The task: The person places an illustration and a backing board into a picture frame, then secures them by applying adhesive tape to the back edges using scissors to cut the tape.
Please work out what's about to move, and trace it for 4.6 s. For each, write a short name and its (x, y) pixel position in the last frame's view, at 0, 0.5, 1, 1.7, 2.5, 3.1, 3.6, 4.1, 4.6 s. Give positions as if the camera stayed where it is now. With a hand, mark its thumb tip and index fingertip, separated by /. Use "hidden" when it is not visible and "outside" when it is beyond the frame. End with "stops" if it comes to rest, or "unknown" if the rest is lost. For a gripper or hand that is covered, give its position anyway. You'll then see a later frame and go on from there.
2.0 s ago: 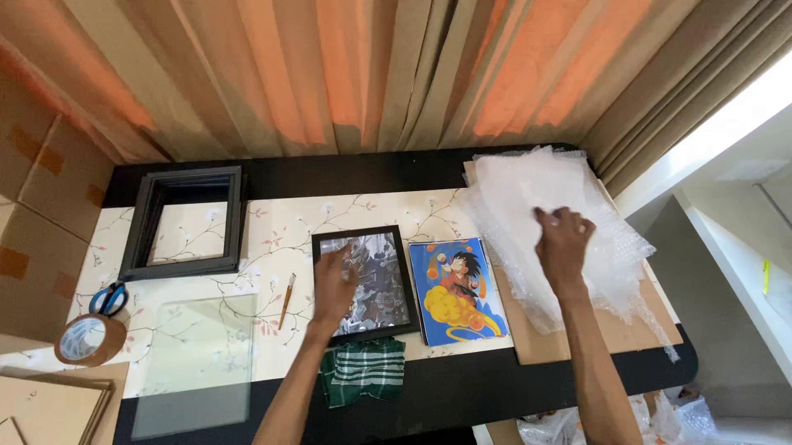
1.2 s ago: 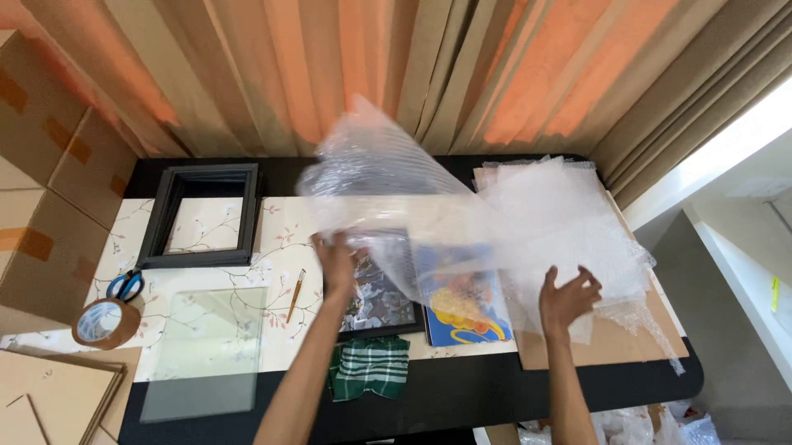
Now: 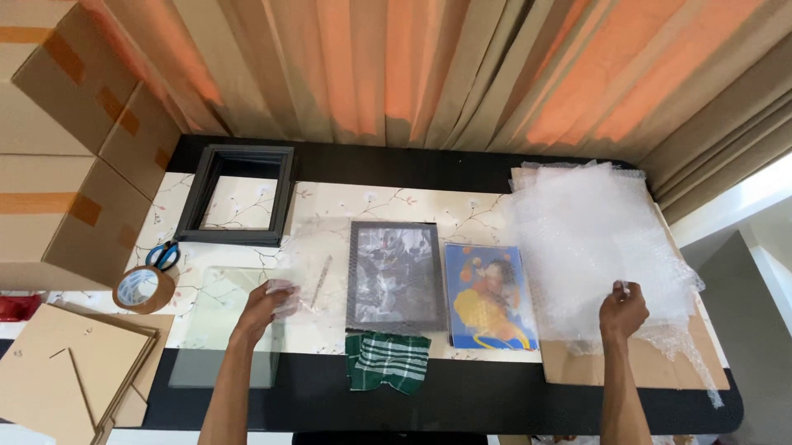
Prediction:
black picture frame with robot illustration: (395, 276) (395, 276) (395, 276) (393, 275) (397, 270) (358, 251) (231, 210) (326, 218) (412, 255)
sheet of bubble wrap: (458, 262) (456, 273) (457, 271) (481, 267) (495, 270) (497, 268) (465, 273) (442, 266) (442, 266)
left hand: (294, 288)/(293, 281) (313, 248)/(334, 253) (387, 261)/(398, 258) (356, 276)/(343, 273) (353, 266)/(361, 276) (315, 252)/(320, 255) (170, 234)/(176, 239) (262, 228)/(264, 226) (359, 258)/(362, 265)
right hand: (619, 285)/(619, 286) (395, 313)/(415, 273) (393, 258)/(404, 245) (465, 279)/(459, 280) (467, 286)/(471, 283) (464, 264)/(454, 252) (347, 279)/(347, 269) (423, 227)/(400, 234) (466, 260)/(457, 262)

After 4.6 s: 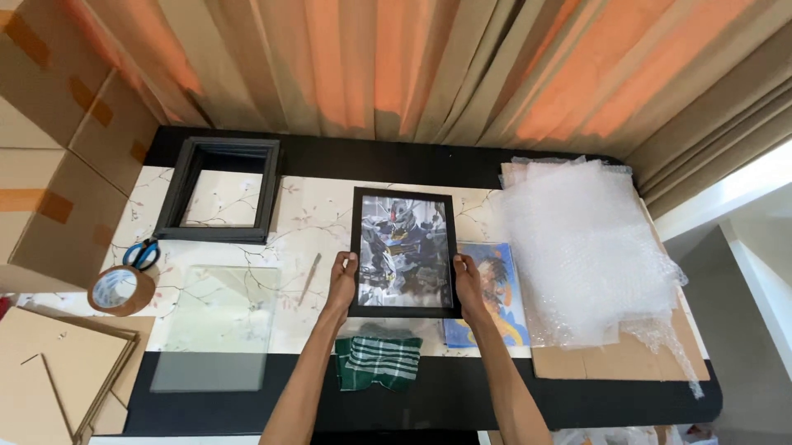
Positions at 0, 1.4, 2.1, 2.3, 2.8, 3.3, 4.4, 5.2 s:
black picture frame with robot illustration: (403, 252) (411, 273) (396, 277) (396, 273) (392, 274) (387, 271) stops
sheet of bubble wrap: (460, 262) (427, 259) (411, 264) (404, 259) (396, 258) (379, 250) (361, 232) (445, 252)
left hand: (349, 256)/(353, 263) (330, 272)/(334, 275) (259, 276)/(259, 277) (242, 270)/(243, 270) (250, 260)/(243, 268) (256, 248)/(250, 231) (270, 244)/(265, 221) (339, 235)/(347, 222)
right hand: (458, 257)/(449, 259) (464, 272)/(456, 280) (444, 269)/(437, 280) (445, 270)/(435, 281) (442, 268)/(431, 280) (438, 269)/(427, 284) (429, 261)/(420, 277) (428, 262)/(427, 277)

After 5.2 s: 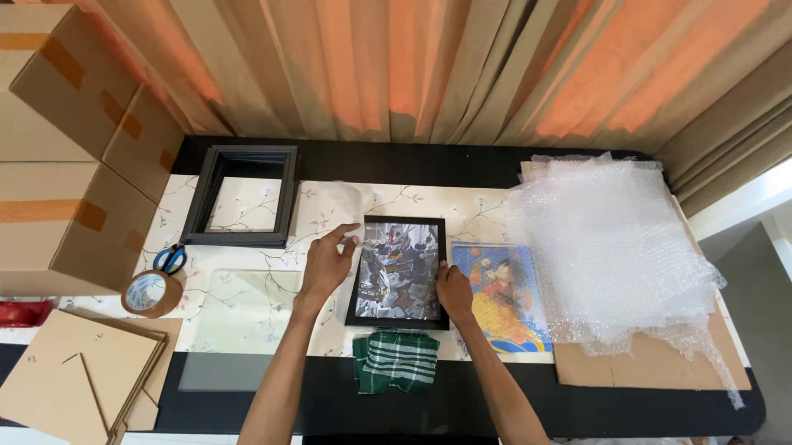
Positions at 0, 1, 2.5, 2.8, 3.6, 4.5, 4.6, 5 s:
black picture frame with robot illustration: (400, 271) (402, 273) (399, 272) (397, 269) (360, 254) (421, 252) (428, 259) (430, 265)
sheet of bubble wrap: (445, 266) (439, 269) (428, 273) (426, 271) (389, 262) (427, 262) (433, 266) (433, 270)
left hand: (354, 240)/(362, 226) (379, 247)/(388, 236) (355, 282)/(347, 270) (355, 276)/(347, 272) (345, 253)/(335, 247) (453, 262)/(449, 252) (443, 265)/(448, 255) (385, 337)/(369, 323)
right hand: (445, 264)/(445, 279) (433, 257)/(435, 265) (445, 286)/(444, 279) (446, 283)/(445, 278) (394, 275)/(394, 280) (455, 245)/(450, 251) (466, 252)/(465, 257) (470, 262)/(475, 262)

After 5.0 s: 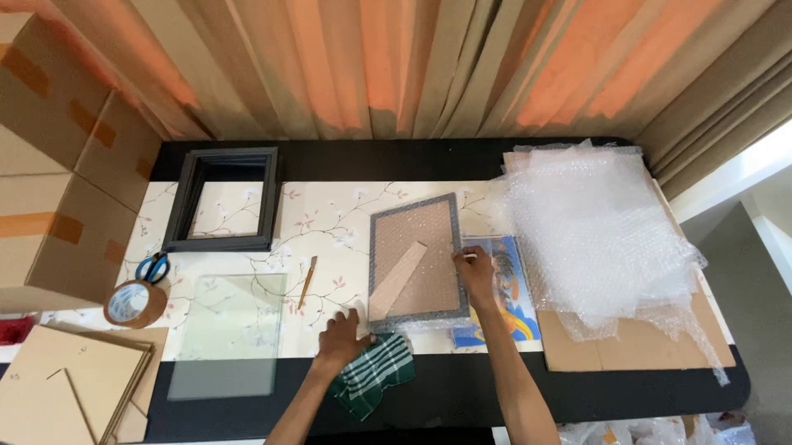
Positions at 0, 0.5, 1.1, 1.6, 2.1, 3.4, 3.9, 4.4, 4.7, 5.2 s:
black picture frame with robot illustration: (416, 261) (414, 264) (412, 266) (413, 267) (393, 248) (422, 263) (398, 258) (370, 265) (364, 271) (363, 270)
sheet of bubble wrap: (420, 266) (418, 267) (417, 269) (418, 269) (395, 253) (422, 267) (398, 262) (370, 268) (364, 274) (363, 274)
stack of blue Goku illustration prints: (501, 289) (501, 289) (501, 289) (501, 289) (501, 289) (501, 289) (501, 289) (501, 289) (461, 288) (455, 279)
left hand: (374, 335)/(358, 322) (357, 310)/(358, 312) (377, 288)/(370, 274) (378, 270)/(370, 270) (377, 251)/(370, 245) (380, 273)/(376, 274) (352, 255)/(352, 260) (340, 268)/(332, 269) (334, 273)/(327, 269) (334, 273)/(328, 268)
right hand: (455, 255)/(460, 255) (458, 264)/(463, 262) (454, 275)/(460, 271) (456, 275)/(458, 279) (416, 267)/(417, 265) (458, 260)/(471, 254) (441, 258)/(444, 255) (483, 297)/(489, 296) (497, 313)/(525, 306) (494, 307)/(517, 306)

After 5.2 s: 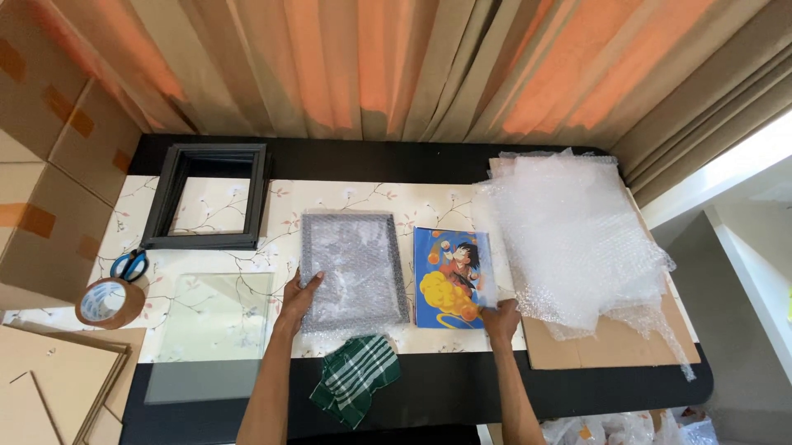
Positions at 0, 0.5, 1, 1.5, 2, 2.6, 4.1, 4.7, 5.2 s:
black picture frame with robot illustration: (353, 269) (353, 273) (351, 273) (351, 273) (350, 274) (351, 271) (373, 272) (378, 279) (385, 233)
sheet of bubble wrap: (353, 273) (353, 276) (351, 276) (351, 276) (350, 277) (351, 275) (373, 275) (379, 283) (385, 236)
stack of blue Goku illustration prints: (453, 277) (454, 264) (451, 274) (452, 271) (451, 268) (414, 186) (350, 180) stops
left hand: (324, 272)/(317, 267) (321, 273)/(312, 265) (324, 273)/(316, 270) (324, 274)/(313, 271) (324, 274)/(315, 272) (323, 273)/(310, 265) (341, 271)/(336, 273) (339, 281)/(338, 278) (379, 258)/(378, 236)
right hand: (479, 308)/(501, 306) (493, 275)/(516, 267) (480, 306)/(508, 293) (467, 304)/(509, 300) (471, 304)/(482, 311) (453, 219)/(458, 212) (479, 256)/(485, 241) (417, 267)/(428, 267) (396, 243)/(392, 250)

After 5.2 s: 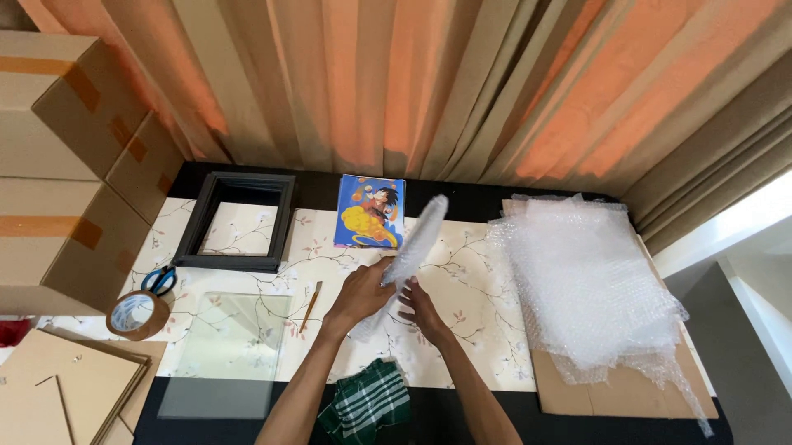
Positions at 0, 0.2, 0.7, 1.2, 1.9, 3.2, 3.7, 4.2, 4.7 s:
black picture frame with robot illustration: (403, 262) (419, 274) (409, 300) (404, 303) (406, 298) (401, 290) stops
sheet of bubble wrap: (403, 265) (419, 274) (407, 302) (403, 307) (405, 303) (400, 292) stops
left hand: (398, 284)/(397, 264) (405, 303)/(410, 285) (378, 335)/(401, 327) (358, 328)/(367, 310) (356, 323)/(354, 317) (384, 294)/(390, 275) (372, 294)/(377, 283) (214, 305)/(217, 290) (158, 333)/(157, 318)
right hand: (413, 273)/(408, 280) (424, 277)/(400, 287) (493, 306)/(481, 306) (453, 328)/(452, 314) (457, 327)/(454, 325) (422, 301)/(423, 279) (395, 293)/(396, 277) (252, 292)/(244, 288) (178, 296)/(166, 292)

